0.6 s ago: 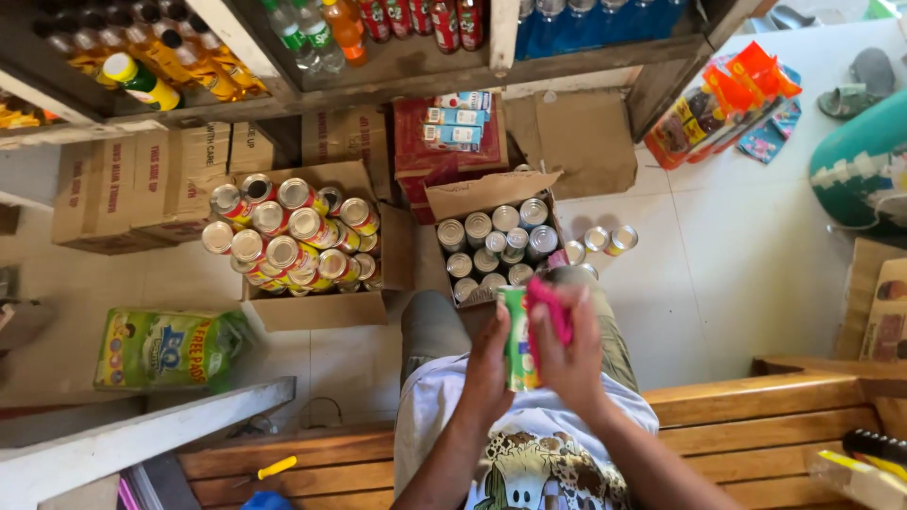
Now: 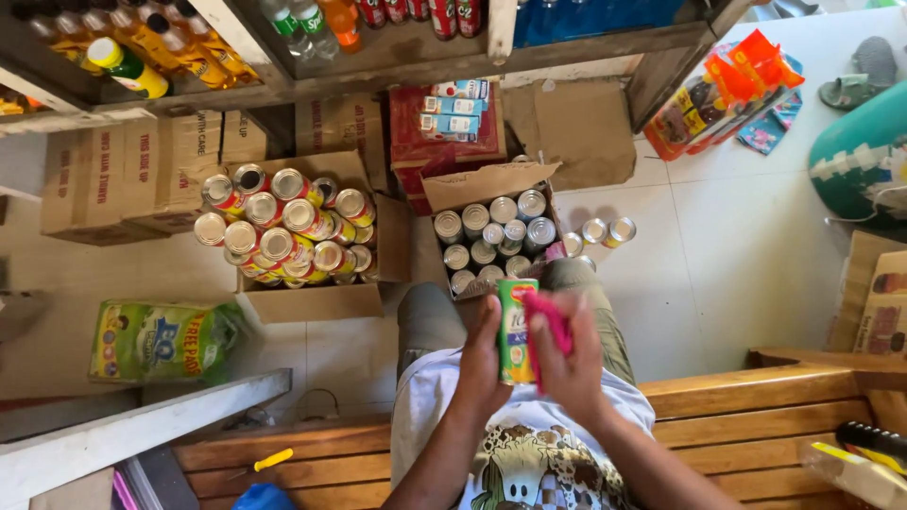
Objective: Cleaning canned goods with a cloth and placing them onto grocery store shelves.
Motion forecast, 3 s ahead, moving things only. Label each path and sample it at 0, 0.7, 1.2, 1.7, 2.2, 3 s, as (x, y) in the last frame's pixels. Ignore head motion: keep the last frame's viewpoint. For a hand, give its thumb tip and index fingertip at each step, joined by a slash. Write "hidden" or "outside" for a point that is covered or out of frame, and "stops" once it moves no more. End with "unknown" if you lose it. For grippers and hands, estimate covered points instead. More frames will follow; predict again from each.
green pineapple juice can: (517, 331) (531, 342) (526, 350) (515, 322) (506, 320) (523, 337)
pink cloth: (548, 317) (562, 278) (539, 324) (534, 352) (530, 352) (557, 276)
left hand: (488, 305)/(518, 299) (510, 311)/(529, 301) (514, 317)/(525, 294) (495, 304)/(513, 293) (484, 287)/(500, 278) (493, 306)/(526, 301)
right hand: (534, 321)/(537, 302) (538, 281)/(551, 270) (527, 329)/(524, 306) (519, 351)/(517, 326) (514, 341)/(520, 327) (538, 281)/(547, 266)

